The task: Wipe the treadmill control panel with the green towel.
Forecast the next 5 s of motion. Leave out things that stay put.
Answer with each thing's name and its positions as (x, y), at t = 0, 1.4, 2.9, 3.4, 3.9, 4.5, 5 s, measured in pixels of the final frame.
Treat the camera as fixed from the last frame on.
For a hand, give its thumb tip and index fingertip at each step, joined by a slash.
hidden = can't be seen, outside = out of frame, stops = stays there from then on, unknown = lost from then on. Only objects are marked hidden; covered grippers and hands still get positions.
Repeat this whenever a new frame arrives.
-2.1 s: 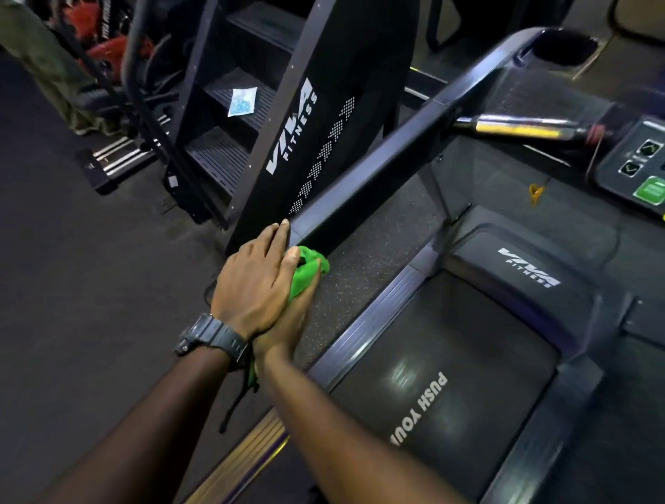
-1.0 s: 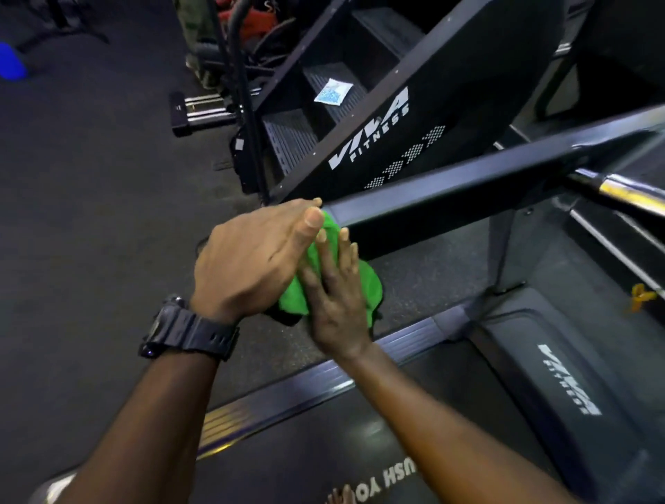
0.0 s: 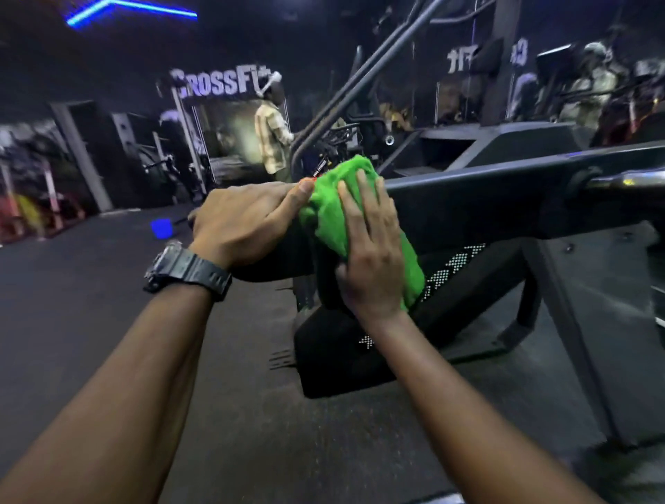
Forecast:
green towel: (362, 231) (423, 237) (487, 227) (544, 213) (478, 224) (530, 218) (401, 228)
left hand: (310, 187)/(305, 199) (385, 185)/(342, 177) (437, 190)/(381, 166) (433, 196)/(378, 171) (438, 193)/(385, 169) (320, 196)/(300, 193) (244, 174)/(264, 197)
right hand: (355, 239)/(350, 186) (418, 243)/(407, 189) (495, 255)/(488, 199) (546, 241)/(563, 173) (487, 257)/(479, 198) (503, 241)/(525, 171) (383, 236)/(372, 177)

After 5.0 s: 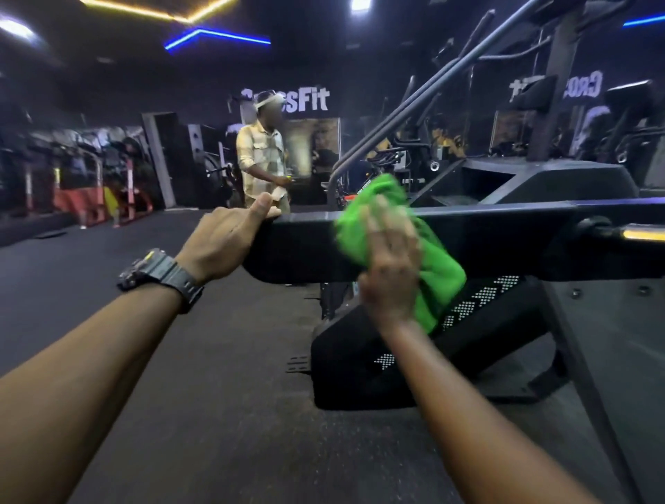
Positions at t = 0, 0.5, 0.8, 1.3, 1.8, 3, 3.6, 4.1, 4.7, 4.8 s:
green towel: (397, 251) (305, 264) (317, 256) (440, 259) (545, 243) (533, 202) outside outside outside outside
left hand: (264, 195)/(284, 213) (256, 181)/(274, 221) (268, 183)/(288, 209) (435, 218)/(404, 230) (493, 228)/(436, 220) (514, 181)/(478, 199) (623, 98)/(625, 146) (661, 178)/outside outside outside
right hand: (382, 257)/(375, 205) (282, 282)/(260, 264) (286, 257)/(267, 237) (435, 264)/(420, 234) (550, 262)/(567, 197) (556, 214)/(536, 193) outside (643, 257)/outside outside (657, 216)/outside

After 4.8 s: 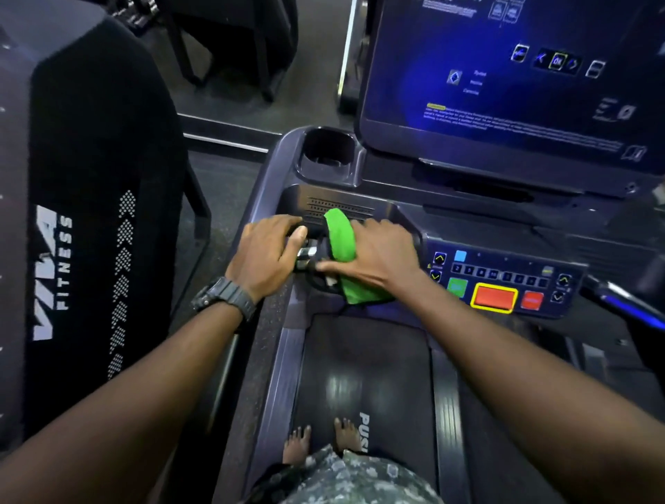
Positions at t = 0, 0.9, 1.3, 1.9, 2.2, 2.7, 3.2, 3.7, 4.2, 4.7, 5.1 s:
green towel: (351, 258) (360, 252) (351, 299) (354, 268) (328, 280) (350, 264) (377, 246) (378, 216) (351, 204) (329, 199) (333, 194)
left hand: (300, 228)/(301, 225) (302, 226)/(302, 224) (299, 228)/(301, 228) (304, 229)/(304, 235) (300, 231)/(301, 238) (303, 232)/(304, 235) (293, 225)/(295, 228) (289, 208)/(287, 211) (291, 167)/(288, 173) (292, 135)/(296, 153) (272, 133)/(285, 149)
right hand: (321, 270)/(358, 239) (335, 285)/(328, 245) (362, 290)/(363, 278) (367, 267)/(352, 250) (360, 259)/(337, 252) unknown

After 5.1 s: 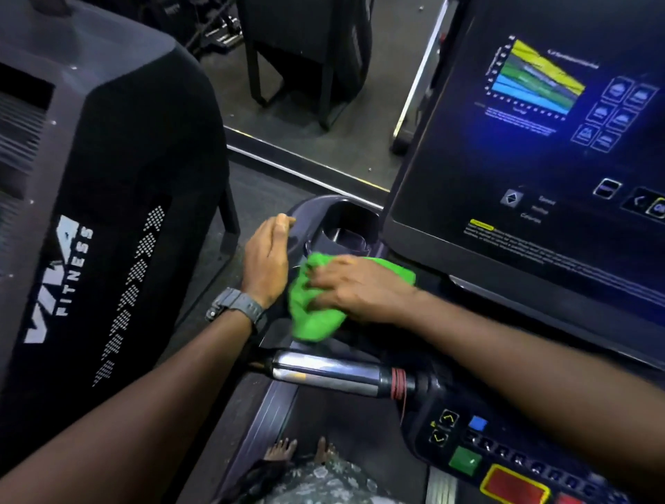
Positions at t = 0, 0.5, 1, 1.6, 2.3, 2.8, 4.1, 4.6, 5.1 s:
green towel: (338, 291) (326, 249) (328, 260) (341, 256) (325, 210) (347, 221) (345, 237) (340, 260) (403, 318)
left hand: (279, 217)/(295, 228) (268, 214)/(288, 216) (273, 217)/(293, 219) (267, 216)/(289, 214) (274, 218)/(282, 211) (299, 206)/(306, 212) (299, 205)/(311, 214) (317, 218)/(317, 229) (365, 283)/(359, 295)
right hand: (328, 303)/(317, 305) (317, 254)/(319, 219) (309, 260)/(330, 256) (348, 249)/(350, 235) (309, 220)/(305, 192) (317, 230)/(342, 208) (331, 224)/(346, 229) (320, 261)/(331, 248) (383, 323)/(376, 304)

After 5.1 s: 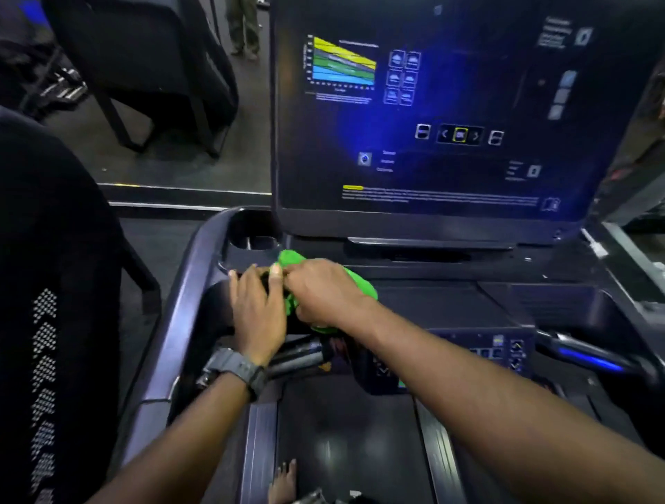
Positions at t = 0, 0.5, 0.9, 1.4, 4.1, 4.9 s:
green towel: (320, 286) (473, 311) (493, 322) (539, 330) (569, 377) (555, 324)
left hand: (275, 268)/(278, 283) (429, 296)/(408, 302) (473, 299)/(443, 316) (560, 293)/(512, 310) (616, 290)/(573, 314) (545, 252)/(534, 279)
right hand: (305, 296)/(294, 284) (432, 306)/(431, 302) (461, 311)/(457, 303) (537, 313)/(531, 310) (602, 361)/(593, 378) (563, 317)/(546, 295)

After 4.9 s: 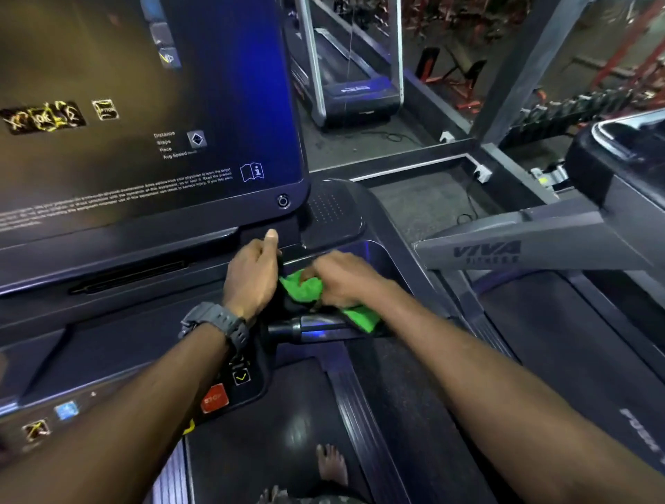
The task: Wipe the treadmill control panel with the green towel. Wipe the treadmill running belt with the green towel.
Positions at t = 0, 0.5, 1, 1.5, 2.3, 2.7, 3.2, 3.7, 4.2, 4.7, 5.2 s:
green towel: (324, 298) (345, 270) (336, 276) (335, 218) (382, 245) (428, 310) (464, 384) (478, 406) (462, 398) outside outside
left hand: (269, 228)/(281, 258) (295, 226)/(301, 251) (301, 229)/(300, 247) (322, 238)/(311, 238) (363, 262)/(340, 253) (357, 270)/(356, 266) (404, 318)/(421, 310) (421, 341)/(444, 314) (430, 364)/(455, 330) (422, 368)/(456, 325) (433, 397)/(475, 344)
right hand: (328, 289)/(313, 268) (345, 257)/(331, 241) (342, 288)/(322, 281) (312, 227)/(313, 198) (379, 244)/(362, 217) (421, 321)/(406, 281) (456, 378)/(453, 325) (480, 388)/(496, 351) (461, 405)/(483, 357) outside/(567, 451) (499, 471)/(552, 430)

